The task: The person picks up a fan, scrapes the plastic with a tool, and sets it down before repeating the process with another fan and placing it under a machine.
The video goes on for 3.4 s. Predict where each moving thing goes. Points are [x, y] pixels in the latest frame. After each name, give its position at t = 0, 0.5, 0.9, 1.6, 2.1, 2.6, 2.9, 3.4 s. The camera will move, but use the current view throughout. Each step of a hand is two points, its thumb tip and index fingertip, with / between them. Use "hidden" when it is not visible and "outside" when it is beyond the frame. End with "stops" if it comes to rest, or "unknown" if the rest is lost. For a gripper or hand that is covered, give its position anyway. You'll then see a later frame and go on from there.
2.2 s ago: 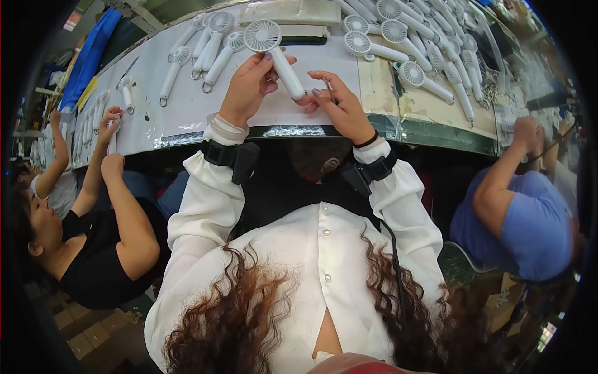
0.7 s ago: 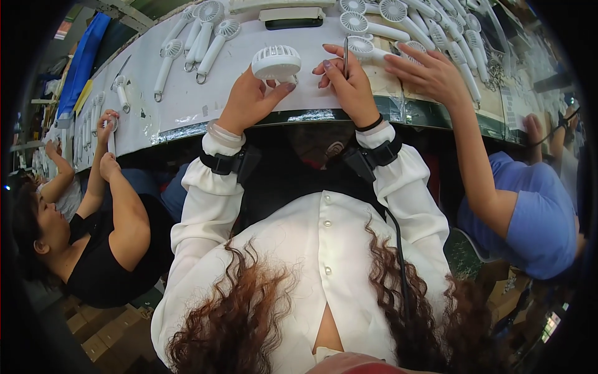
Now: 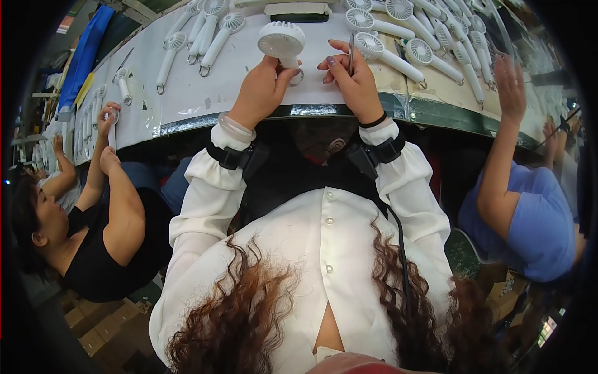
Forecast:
white handheld fan with key ring: [285, 50] [283, 55] [281, 64] [283, 101] [304, 107] [298, 107] [281, 97] [268, 94]
slim metal scraping knife: [351, 54] [351, 54] [350, 54] [341, 53] [343, 47] [333, 48] [323, 51] [312, 66]
left hand: [293, 71]/[288, 60] [297, 79]/[286, 67] [295, 84]/[290, 64] [308, 97]/[305, 79] [311, 121]/[317, 90] [301, 107]/[307, 84] [291, 99]/[284, 77] [274, 91]/[271, 71]

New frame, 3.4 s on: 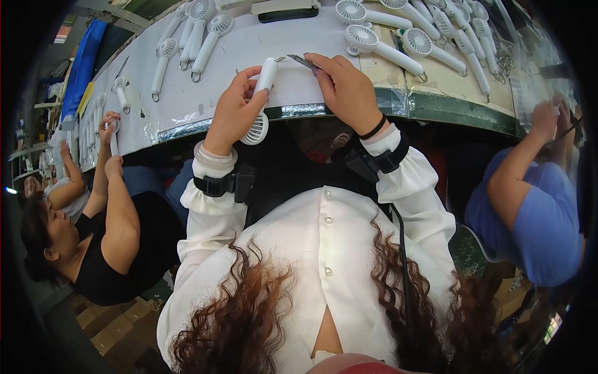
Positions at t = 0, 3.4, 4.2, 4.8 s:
slim metal scraping knife: [305, 63] hidden hidden [297, 80]

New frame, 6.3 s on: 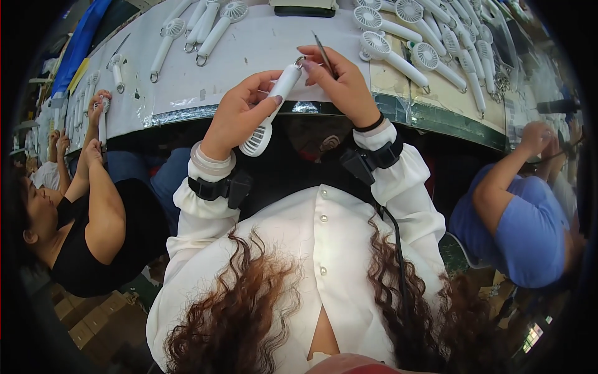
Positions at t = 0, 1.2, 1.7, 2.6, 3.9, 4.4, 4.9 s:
white handheld fan with key ring: [275, 101] [250, 41] [276, 31] [276, 35] [274, 37] [276, 36] [249, 23]
slim metal scraping knife: [325, 56] [331, 50] [351, 51] [331, 45] hidden [343, 59] [354, 64]
left hand: [277, 101]/[282, 77] [263, 39]/[274, 34] [286, 48]/[289, 38] [286, 59]/[284, 46] [287, 74]/[270, 48] [288, 74]/[270, 49] [285, 52]/[275, 35]
right hand: [305, 72]/[299, 55] [316, 57]/[310, 47] [331, 59]/[326, 47] [337, 57]/[331, 41] unknown

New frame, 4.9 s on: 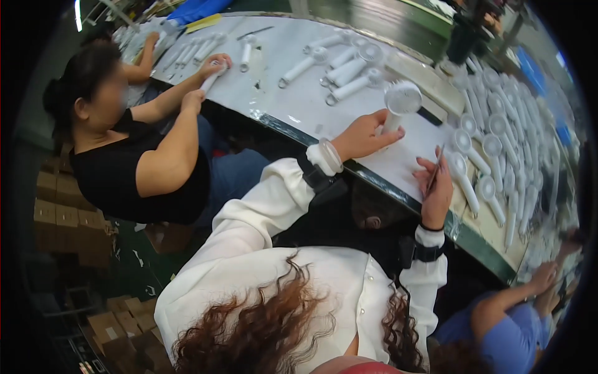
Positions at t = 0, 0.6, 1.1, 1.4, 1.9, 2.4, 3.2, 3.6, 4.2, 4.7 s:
white handheld fan with key ring: [398, 108] [260, 46] [253, 54] stops
white handheld fan with loose center cap: [464, 183] [464, 183] [464, 183] [464, 183] [452, 170] [407, 152] [392, 160] [393, 167] [388, 171] [389, 172]
slim metal scraping knife: [435, 170] [434, 168] [433, 166] [446, 175] [460, 165] [421, 152] [431, 157] stops
left hand: [395, 135]/[393, 117] [257, 59]/[258, 55] [310, 63]/[308, 53] [379, 135]/[386, 126] [382, 150]/[388, 144] [401, 148]/[406, 148] [399, 158]/[400, 148] [399, 164]/[402, 156] [407, 160]/[401, 165] [409, 160]/[402, 165]

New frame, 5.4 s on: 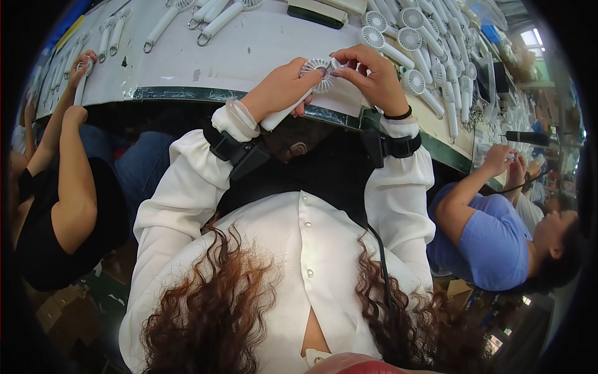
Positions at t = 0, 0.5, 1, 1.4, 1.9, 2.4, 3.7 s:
left hand: [321, 73]/[317, 78] [315, 69]/[318, 78] [310, 71]/[319, 75] [308, 70]/[318, 71] [307, 69]/[317, 65] stops
right hand: [338, 72]/[334, 57] [335, 78]/[329, 64] [331, 81]/[324, 68] [332, 79]/[326, 69] [337, 82]/[324, 69] [336, 91]/[323, 71] [338, 86]/[324, 68]

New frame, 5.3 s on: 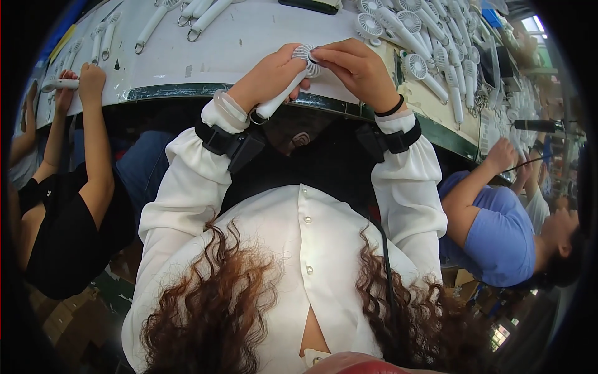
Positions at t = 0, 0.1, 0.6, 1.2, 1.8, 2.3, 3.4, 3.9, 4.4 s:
white handheld fan with loose center cap: [289, 81] [289, 80] [291, 80] [290, 80] [292, 81] [291, 81] [315, 31] outside [307, 18]
left hand: [302, 61]/[308, 55] [301, 61]/[310, 55] [304, 59]/[310, 54] [302, 60]/[309, 54] [307, 62]/[306, 54] [303, 59]/[306, 50] [304, 67]/[298, 30] [307, 11]/outside [301, 45]/[293, 12]
right hand: [326, 65]/[317, 55] [326, 66]/[315, 55] [330, 68]/[318, 54] [332, 71]/[314, 56] [332, 74]/[317, 57] [328, 74]/[315, 58] [336, 8]/outside outside [335, 3]/outside

